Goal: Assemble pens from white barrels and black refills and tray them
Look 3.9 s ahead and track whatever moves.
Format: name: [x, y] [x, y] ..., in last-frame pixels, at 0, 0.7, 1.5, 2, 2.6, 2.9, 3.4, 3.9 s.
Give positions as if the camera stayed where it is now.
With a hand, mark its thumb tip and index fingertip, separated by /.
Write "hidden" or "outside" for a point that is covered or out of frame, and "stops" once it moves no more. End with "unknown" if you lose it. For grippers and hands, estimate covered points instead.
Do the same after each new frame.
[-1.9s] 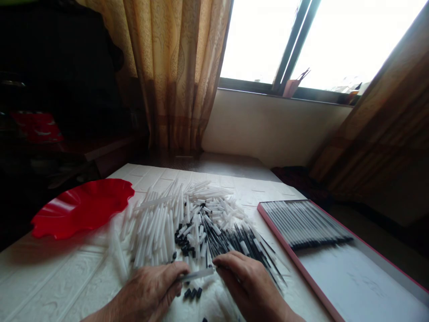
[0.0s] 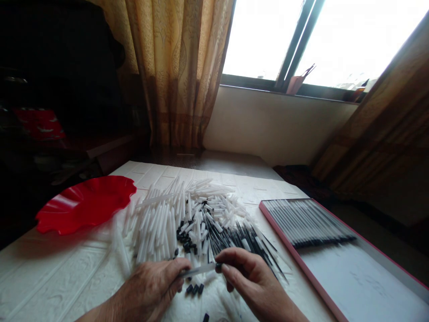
black pen end plug: [219, 267] [216, 267] [218, 276] [216, 269] [217, 277] [218, 271] [217, 278] [216, 270]
left hand: [180, 279]/[192, 275] [185, 281]/[198, 278] [183, 287]/[197, 281] stops
right hand: [217, 267]/[214, 265] [222, 270]/[213, 270] [220, 266]/[227, 294] [223, 272]/[219, 276] [219, 270]/[228, 297] [224, 279]/[221, 277] [218, 274]/[227, 293] [222, 273]/[220, 278]

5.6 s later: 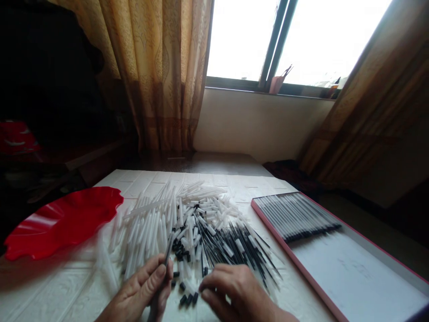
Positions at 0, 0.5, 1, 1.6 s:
translucent white pen barrel: [165, 266] [177, 273] [177, 277] [178, 282]
translucent pen cap: hidden hidden [232, 243] [212, 266]
left hand: [164, 267]/[174, 279] [175, 282]/[181, 285] unknown
right hand: [204, 292]/[201, 295] [232, 252]/[232, 255] [234, 247]/[232, 252] [217, 272]/[204, 265]

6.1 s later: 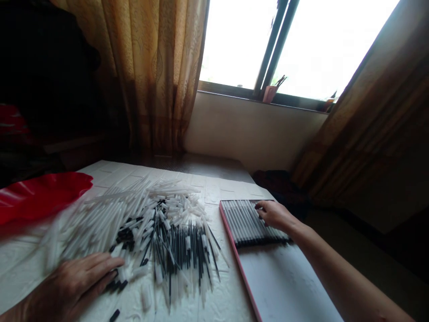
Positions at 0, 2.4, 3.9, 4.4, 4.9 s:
black ink refill: hidden hidden [163, 228] [154, 229] hidden
left hand: [114, 279]/[125, 265] [102, 261]/[113, 265] unknown
right hand: [254, 209]/[256, 210] [142, 233]/[136, 234] [153, 248]/[155, 257] [134, 236]/[137, 244] [153, 239]/[145, 237]

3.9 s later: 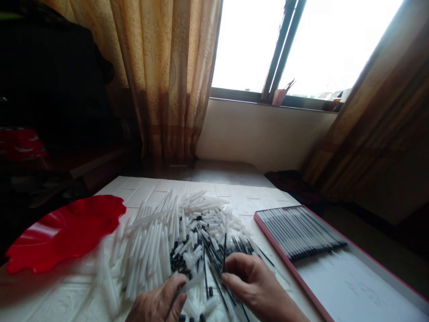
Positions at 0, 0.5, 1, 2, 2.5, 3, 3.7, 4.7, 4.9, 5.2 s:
translucent white pen barrel: hidden hidden hidden [190, 288] [192, 290] [190, 289] [192, 288] [192, 290] [194, 292] [197, 305]
black pen end plug: hidden hidden hidden [215, 276] [217, 273] [215, 273] [211, 278] [209, 280] [211, 283] [213, 302]
right hand: [224, 277]/[228, 287] [212, 270]/[207, 275] [222, 267]/[211, 265] [216, 273]/[211, 272] [219, 274]/[210, 272] [216, 270]/[214, 273] [213, 276]/[210, 275] [211, 282]/[207, 281] [211, 288]/[209, 288] [212, 295]/[225, 314]

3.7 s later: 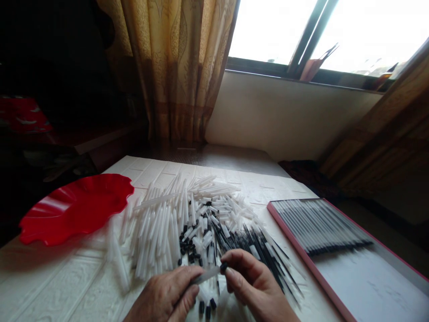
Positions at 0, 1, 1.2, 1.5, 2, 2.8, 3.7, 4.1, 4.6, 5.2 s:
translucent white pen barrel: [203, 276] [204, 278] [204, 280] [208, 292] [208, 291] [208, 292] [207, 289] [208, 289] [207, 288] [203, 265]
black pen end plug: [223, 267] [221, 269] [223, 272] [224, 290] [226, 287] [226, 289] [224, 285] [224, 286] [223, 285] [240, 278]
left hand: [198, 291]/[208, 281] [197, 294]/[211, 280] [199, 292]/[211, 281] [201, 300]/[211, 292] [201, 303]/[210, 293] [201, 304]/[209, 292] [200, 298]/[211, 289] [201, 300]/[211, 290] [201, 300]/[210, 290] [183, 265]/[187, 256]
right hand: [228, 268]/[221, 263] [224, 272]/[218, 269] [223, 277]/[220, 276] [224, 283]/[237, 303] [225, 281]/[235, 302] [225, 279]/[241, 307] [229, 283]/[227, 287] [228, 277]/[234, 299] [228, 282]/[228, 291] [232, 276]/[231, 290]

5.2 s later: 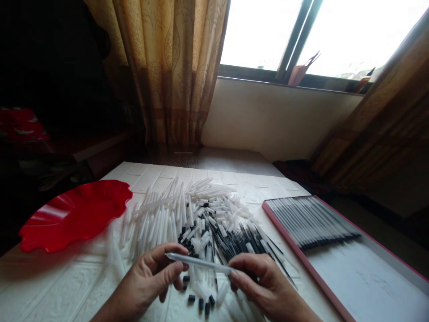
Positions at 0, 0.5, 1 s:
translucent white pen barrel: [201, 263] [179, 280] [184, 289]
left hand: [182, 263]/[186, 256] [181, 249]/[188, 262] [194, 262]/[198, 282]
right hand: [228, 272]/[228, 285] [221, 298]/[216, 297] [230, 296]/[223, 297]

